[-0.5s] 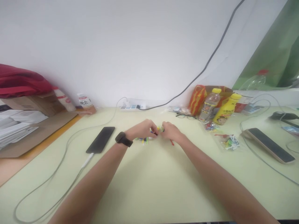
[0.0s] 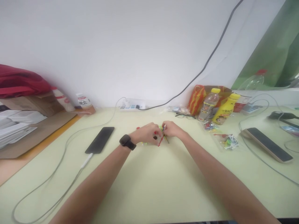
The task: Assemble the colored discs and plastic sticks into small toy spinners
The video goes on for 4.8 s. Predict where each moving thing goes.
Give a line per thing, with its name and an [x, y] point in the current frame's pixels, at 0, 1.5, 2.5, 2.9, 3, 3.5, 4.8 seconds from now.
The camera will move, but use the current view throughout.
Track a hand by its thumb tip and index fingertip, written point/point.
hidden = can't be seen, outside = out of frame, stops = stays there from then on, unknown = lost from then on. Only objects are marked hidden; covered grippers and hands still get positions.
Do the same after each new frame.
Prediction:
left hand: [159, 145]/[161, 139] [167, 150]/[165, 143] [166, 142]/[163, 134] [166, 145]/[163, 135] [166, 144]/[162, 135] [167, 145]/[164, 137] [159, 139]/[158, 133]
right hand: [164, 134]/[162, 129] [167, 127]/[166, 127] [163, 133]/[163, 130] [163, 128]/[158, 124] [163, 128]/[156, 126] [164, 127]/[163, 126] [158, 134]/[157, 131]

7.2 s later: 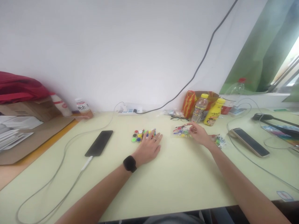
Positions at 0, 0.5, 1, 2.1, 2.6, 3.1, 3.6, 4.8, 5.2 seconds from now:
clear plastic parts bag: [182, 130] [177, 130] [184, 114] [175, 122] [175, 109] hidden hidden hidden hidden
red plastic stick: hidden hidden hidden [164, 134] [156, 110] [155, 116] [163, 121] [170, 130] [170, 130]
red plastic disc: hidden hidden hidden [159, 139] [152, 113] [152, 118] [160, 124] [162, 130] [161, 132]
left hand: [160, 146]/[164, 137] [164, 150]/[165, 137] [164, 151]/[168, 141] [162, 139]/[163, 139] [161, 114]/[159, 113] [161, 119]/[158, 118] [164, 121]/[164, 123] [165, 133]/[165, 132] [164, 127]/[164, 126]
right hand: [189, 130]/[187, 126] [180, 124]/[177, 123] [192, 111]/[188, 111] [180, 124]/[178, 122] [176, 117]/[176, 114] [173, 150]/[170, 146] [163, 124]/[163, 122] [176, 133]/[174, 131] [183, 137]/[182, 134]

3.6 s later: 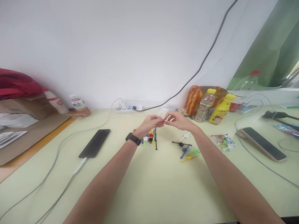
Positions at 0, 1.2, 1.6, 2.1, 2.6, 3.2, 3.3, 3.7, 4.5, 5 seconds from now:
red plastic stick: [163, 121] [172, 133] stops
red plastic disc: [160, 123] [163, 130] [161, 132] stops
white plastic stick: [184, 137] [184, 137] [182, 134] [169, 118] [180, 134] stops
white plastic disc: [186, 136] [186, 136] [187, 133] [168, 116] [167, 134] [166, 131] stops
black plastic stick: [182, 144] [182, 144] [182, 144] [182, 144] [182, 144] [175, 128] [173, 125] [178, 118] [181, 131] [181, 131]
black plastic disc: [181, 144] [181, 144] [181, 144] [181, 144] [181, 144] [174, 127] [171, 124] [165, 130] [163, 133] [161, 135]
blue plastic stick: [185, 152] [185, 152] [185, 152] [185, 152] [185, 152] [185, 152] [185, 152] [185, 152] [182, 149] [170, 117]
blue plastic disc: [185, 150] [185, 150] [185, 150] [185, 150] [185, 150] [185, 150] [185, 150] [185, 150] [184, 146] [170, 116]
left hand: [165, 120]/[164, 122] [166, 133]/[166, 132] [165, 127]/[165, 125] [172, 122]/[171, 120] [172, 137]/[171, 136] [169, 127]/[166, 126] [172, 127]/[169, 124] [170, 135]/[167, 134] [165, 136]/[166, 131] [169, 118]/[169, 114]
right hand: [164, 123]/[164, 121] [178, 133]/[175, 130] [186, 137]/[185, 134] [169, 122]/[169, 119] [178, 131]/[177, 129] [176, 130]/[175, 128] [174, 125]/[173, 124] [175, 125]/[172, 127] [183, 147]/[181, 145] [167, 114]/[169, 116]

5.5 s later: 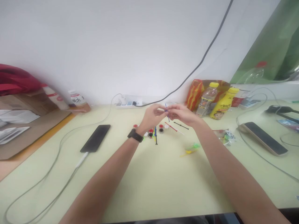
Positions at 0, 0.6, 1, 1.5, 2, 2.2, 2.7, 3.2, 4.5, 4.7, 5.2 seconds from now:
blue plastic stick: [167, 113] [174, 111] [176, 129] stops
blue plastic disc: [167, 111] [167, 124] [167, 132] [167, 130] stops
green plastic stick: [195, 146] [195, 146] [195, 146] [196, 143] [171, 111] [168, 110] [173, 113] [176, 126] stops
green plastic disc: [196, 146] [196, 146] [196, 146] [196, 141] [170, 111] [166, 111] [161, 120] [162, 137] [160, 134] stops
yellow plastic stick: [188, 153] [188, 153] [188, 153] [188, 153] [188, 153] [188, 153] [188, 153] [188, 153] [184, 123] [175, 117] [166, 104]
yellow plastic disc: [188, 152] [188, 152] [188, 152] [188, 152] [188, 152] [188, 152] [188, 152] [188, 152] [183, 124] [174, 119] [167, 106]
left hand: [169, 113]/[168, 110] [172, 126]/[169, 126] [170, 135]/[171, 132] [169, 126]/[170, 122] [172, 117]/[173, 112] [169, 115]/[170, 111] [167, 127]/[165, 125] [163, 140]/[164, 136] [164, 135]/[165, 129] [163, 136]/[164, 131] [168, 110]/[167, 107]
right hand: [168, 113]/[167, 112] [173, 119]/[171, 119] [183, 129]/[183, 129] [200, 145]/[199, 141] [167, 116]/[171, 110] [168, 112]/[169, 111] [174, 118]/[170, 117] [173, 129]/[170, 129] [179, 130]/[176, 131] [175, 118]/[173, 119] [169, 105]/[169, 105]

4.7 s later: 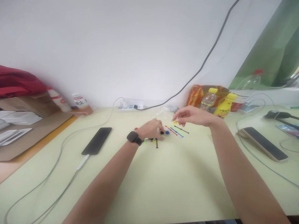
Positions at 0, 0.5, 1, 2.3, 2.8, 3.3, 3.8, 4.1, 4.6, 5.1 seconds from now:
black plastic stick: [182, 129] [182, 129] [182, 129] [182, 129] [180, 135] [178, 139] [176, 137] [176, 136] [174, 135] [170, 138]
blue plastic stick: [177, 133] [177, 133] [177, 133] [177, 133] [181, 134] hidden hidden hidden [170, 135] [169, 139]
yellow plastic stick: [176, 121] [167, 108] [165, 112] [175, 124] hidden hidden hidden hidden hidden hidden
yellow plastic disc: [175, 123] [168, 110] [165, 111] [170, 139] [167, 138] [165, 137] stops
left hand: [164, 140]/[165, 134] [169, 114]/[168, 111] [169, 114]/[165, 112] [171, 142]/[172, 141] [169, 137]/[170, 135] [177, 144]/[173, 137] [181, 144]/[178, 145] [179, 143]/[176, 145] [163, 121]/[163, 121] [160, 126]/[160, 124]
right hand: [176, 122]/[174, 123] [170, 109]/[170, 109] [166, 112]/[165, 112] [176, 125]/[176, 125] [174, 133]/[174, 129] [172, 130]/[169, 128] [173, 130]/[166, 129] [174, 131]/[167, 130] [172, 129]/[171, 128] [166, 135]/[166, 131]

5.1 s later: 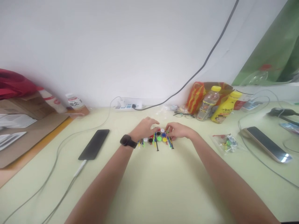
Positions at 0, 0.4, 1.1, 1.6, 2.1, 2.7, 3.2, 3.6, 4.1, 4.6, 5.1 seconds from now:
clear plastic parts bag: [226, 143] [226, 143] [226, 143] [226, 143] [207, 140] [193, 129] [200, 127] [215, 121] [182, 105] hidden hidden
white toy spinner: hidden hidden hidden hidden hidden hidden hidden [190, 163] [190, 163] [190, 163] [188, 136]
left hand: [160, 128]/[160, 126] [162, 130]/[162, 130] [150, 117]/[151, 119] [166, 125]/[168, 125] [182, 158]/[185, 158] [182, 159]/[185, 160] [181, 159]/[185, 160] [182, 159]/[185, 160] [183, 160]/[186, 160] [177, 150]/[179, 151] [191, 148]/[190, 143]
right hand: [166, 137]/[166, 132] [165, 136]/[166, 132] [168, 131]/[169, 131] [232, 146]/[240, 139] [214, 140]/[217, 133] [200, 123]/[197, 120] [210, 122]/[205, 114] [230, 114]/[225, 111] [199, 107]/[197, 104] [183, 148]/[178, 137] [201, 151]/[195, 140]

